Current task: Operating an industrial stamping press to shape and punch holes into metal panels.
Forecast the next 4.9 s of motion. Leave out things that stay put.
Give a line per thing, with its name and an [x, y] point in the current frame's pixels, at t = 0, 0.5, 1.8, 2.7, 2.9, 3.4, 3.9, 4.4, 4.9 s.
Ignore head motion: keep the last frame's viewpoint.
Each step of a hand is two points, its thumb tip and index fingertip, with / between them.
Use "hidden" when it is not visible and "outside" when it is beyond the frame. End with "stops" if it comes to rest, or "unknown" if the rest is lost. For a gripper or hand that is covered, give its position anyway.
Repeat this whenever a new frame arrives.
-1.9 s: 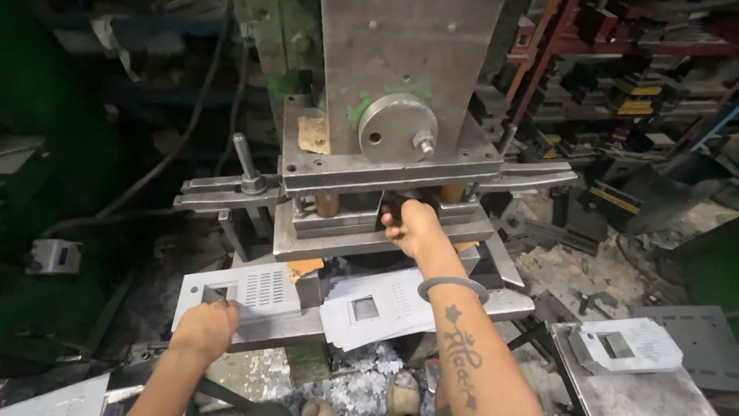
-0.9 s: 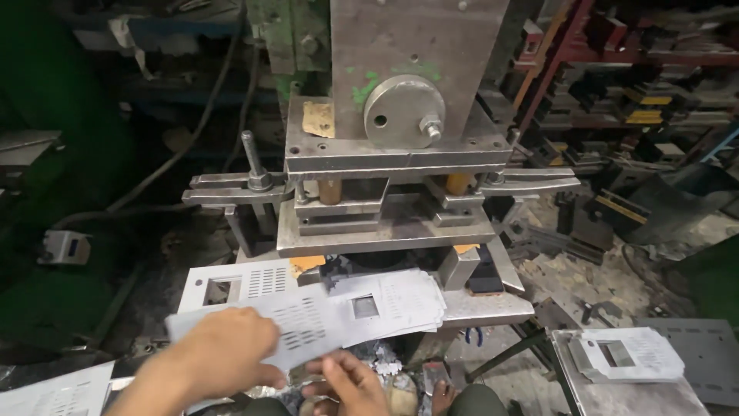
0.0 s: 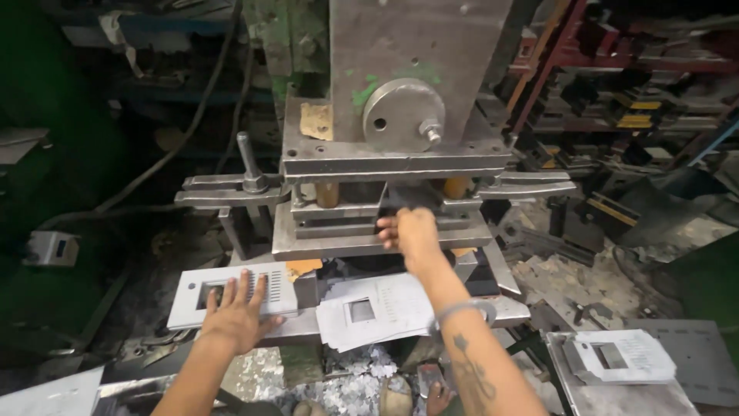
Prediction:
grey slotted metal panel: [402, 200] [406, 198] [390, 264] [380, 310] stops
grey slotted metal panel: [234, 295] [234, 295] [236, 301] [395, 242] [405, 201] stops
left hand: [279, 317]/[261, 275] [284, 319]/[267, 275] [212, 341]/[243, 288] [304, 288]/[258, 204] [282, 332]/[257, 248] [268, 363]/[264, 276] [270, 349]/[268, 278] [230, 307]/[269, 275] [210, 320]/[263, 274]
right hand: [402, 212]/[390, 219] [404, 214]/[398, 208] [419, 287]/[412, 297] [424, 248]/[416, 249] [418, 222]/[411, 221] [406, 212]/[401, 215] [404, 220]/[401, 215] [403, 220]/[400, 215] [405, 211]/[399, 212]

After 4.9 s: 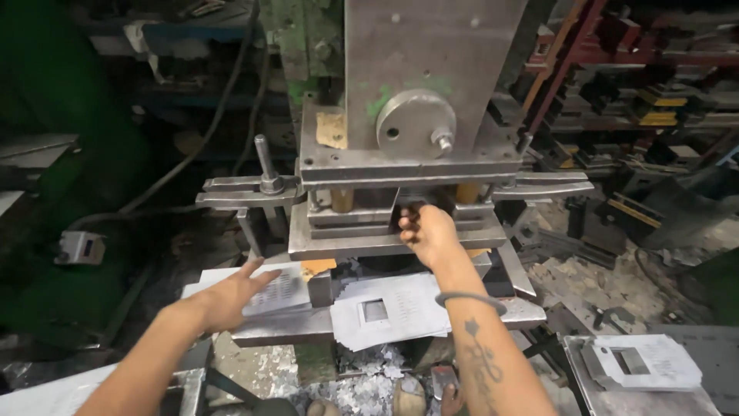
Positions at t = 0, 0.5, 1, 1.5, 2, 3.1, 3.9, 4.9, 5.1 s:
grey slotted metal panel: [413, 199] [389, 298] [389, 298] [389, 298] [389, 298] [389, 298] hidden hidden hidden
grey slotted metal panel: [254, 290] [243, 315] [375, 329] [416, 199] [413, 195] [412, 202] [392, 303] stops
grey slotted metal panel: hidden [243, 287] [243, 287] [243, 287] [243, 287] [243, 287] [319, 302] [414, 197] [412, 194]
left hand: [224, 317]/[275, 272] [223, 357]/[269, 274] [332, 389]/[334, 292] [282, 342]/[272, 288] [284, 338]/[271, 289] [267, 327]/[281, 255] [335, 346]/[330, 248] [259, 342]/[268, 266] [252, 342]/[268, 267]
right hand: [414, 209]/[409, 209] [396, 351]/[387, 358] [366, 336]/[365, 320] [416, 231]/[403, 235] [420, 208]/[410, 206] [413, 212]/[403, 207] [404, 336]/[393, 336] [404, 209]/[395, 214] [409, 208]/[402, 207]

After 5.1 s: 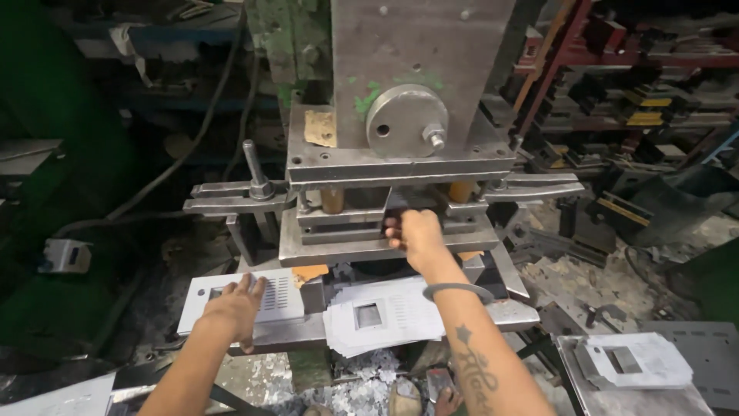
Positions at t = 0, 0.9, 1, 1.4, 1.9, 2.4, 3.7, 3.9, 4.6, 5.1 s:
grey slotted metal panel: [406, 202] [408, 202] [408, 204] [402, 211] [397, 298] [379, 318] stops
grey slotted metal panel: [241, 300] [242, 299] [239, 299] [238, 313] [232, 351] [376, 289] [407, 202] [410, 202] [406, 207] [407, 269]
left hand: [244, 354]/[261, 276] [245, 337]/[261, 274] [243, 337]/[256, 268] [248, 356]/[252, 276] [244, 388]/[246, 304] [363, 322]/[363, 251] [262, 334]/[280, 271] [257, 334]/[281, 272] [253, 334]/[279, 268] [257, 335]/[274, 272]
right hand: [403, 216]/[396, 215] [404, 211]/[400, 219] [404, 218]/[399, 218] [406, 215]/[396, 211] [422, 324]/[417, 327] [393, 309]/[381, 311] [408, 221]/[403, 219] [412, 222]/[405, 218] [413, 221]/[403, 214] [433, 295]/[424, 303]

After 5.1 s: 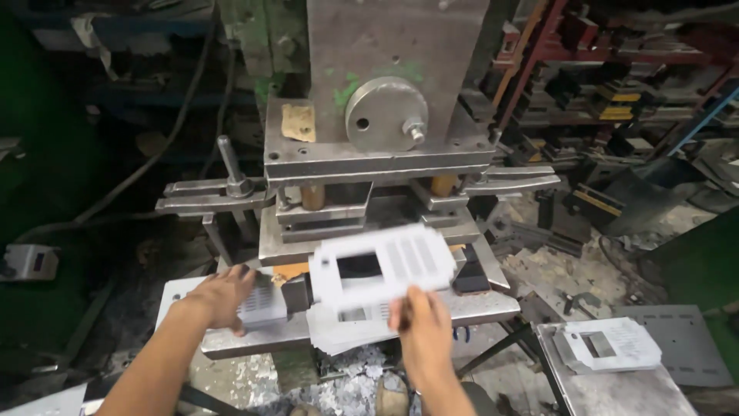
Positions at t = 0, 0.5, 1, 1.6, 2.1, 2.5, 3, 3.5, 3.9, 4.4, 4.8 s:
grey slotted metal panel: [381, 265] [362, 316] [362, 316] [362, 316] [362, 316] [362, 316] [362, 316] [362, 316] hidden hidden hidden
grey slotted metal panel: [224, 303] [214, 360] [373, 289] [389, 202] [391, 198] [390, 196] [387, 201] [372, 292] [372, 306] stops
grey slotted metal panel: hidden [221, 298] [221, 298] [221, 298] [221, 298] [221, 298] [221, 298] [209, 315] [301, 336] [380, 218] [388, 202]
left hand: [237, 336]/[253, 271] [239, 382]/[248, 311] [252, 272]/[243, 267] [269, 338]/[255, 264] [270, 338]/[257, 264] [271, 335]/[255, 266] [268, 335]/[261, 263] [248, 341]/[227, 262] [347, 364]/[344, 294] [288, 325]/[262, 275] [257, 339]/[266, 271]
right hand: [414, 289]/[405, 298] [344, 377]/[334, 382] [408, 297]/[404, 282] [388, 214]/[379, 220] [393, 214]/[387, 208] [392, 212]/[386, 212] [388, 207]/[383, 205] [401, 324]/[391, 330] [347, 358]/[340, 357] [424, 235]/[419, 237] [384, 213]/[377, 219]

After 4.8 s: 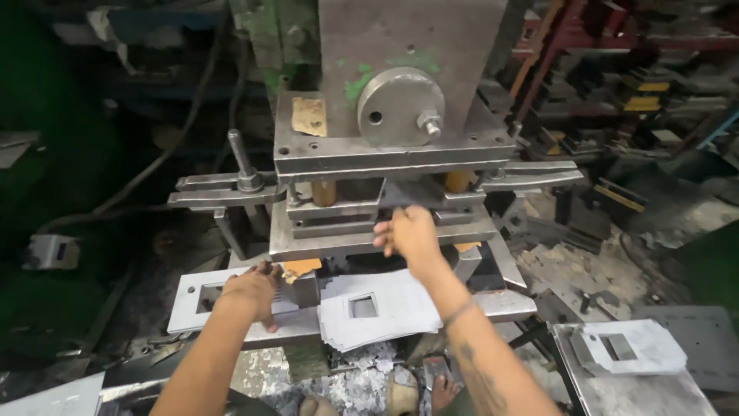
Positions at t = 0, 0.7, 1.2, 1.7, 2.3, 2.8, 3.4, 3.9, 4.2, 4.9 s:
grey slotted metal panel: [400, 198] [404, 196] [404, 194] [400, 200] [404, 185] [385, 221] [379, 312] stops
grey slotted metal panel: [231, 297] [231, 297] [231, 297] [231, 297] [231, 297] [222, 322] [310, 381] [396, 222] [411, 202] [403, 197]
left hand: [267, 333]/[277, 265] [268, 330]/[279, 265] [269, 329]/[278, 264] [267, 328]/[277, 260] [266, 327]/[268, 256] [269, 324]/[258, 260] [339, 392]/[314, 317] [279, 278]/[262, 259] [284, 327]/[280, 271] [273, 328]/[278, 275]
right hand: [396, 209]/[389, 215] [404, 205]/[396, 206] [401, 203]/[393, 210] [405, 211]/[395, 211] [411, 232]/[402, 233] [409, 225]/[404, 232] [343, 367]/[339, 381] [441, 220]/[431, 224] [414, 245]/[402, 245] [406, 215]/[398, 212]

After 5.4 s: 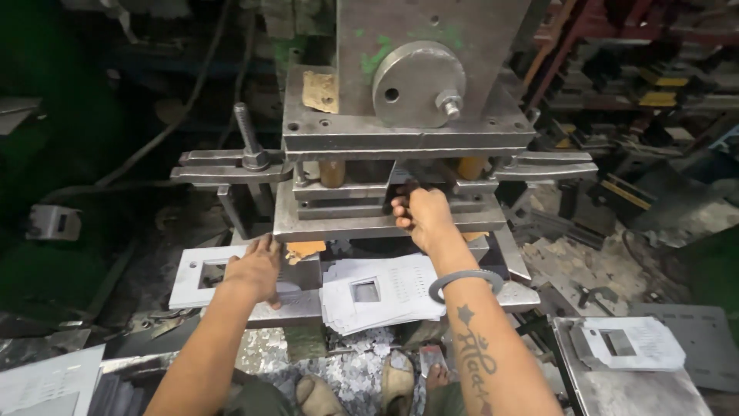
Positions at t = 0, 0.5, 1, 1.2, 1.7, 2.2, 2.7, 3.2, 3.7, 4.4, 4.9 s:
grey slotted metal panel: [406, 181] [405, 185] [394, 199] [403, 254] [385, 291] [385, 291] [385, 291] [385, 291] [385, 291] [385, 291] hidden
grey slotted metal panel: [231, 275] [231, 275] [229, 276] [229, 277] [284, 327] [402, 215] [409, 181] [410, 178] [410, 181] [390, 212] [382, 285]
grey slotted metal panel: hidden hidden hidden hidden [233, 274] [233, 274] [233, 274] [233, 274] [233, 274] [233, 277] [230, 289]
left hand: [274, 310]/[276, 240] [270, 308]/[279, 244] [274, 306]/[271, 235] [275, 301]/[271, 238] [324, 359]/[312, 279] [285, 298]/[273, 242] [269, 314]/[275, 239] [273, 315]/[270, 235] [271, 315]/[271, 237] [273, 314]/[271, 239] [268, 319]/[245, 237]
right hand: [408, 185]/[400, 194] [411, 197]/[402, 194] [419, 198]/[409, 207] [435, 282]/[424, 291] [343, 350]/[339, 340] [452, 225]/[435, 223] [411, 190]/[399, 200] [410, 196]/[402, 191] [407, 190]/[400, 192] [411, 231]/[405, 242] [379, 336]/[371, 347]

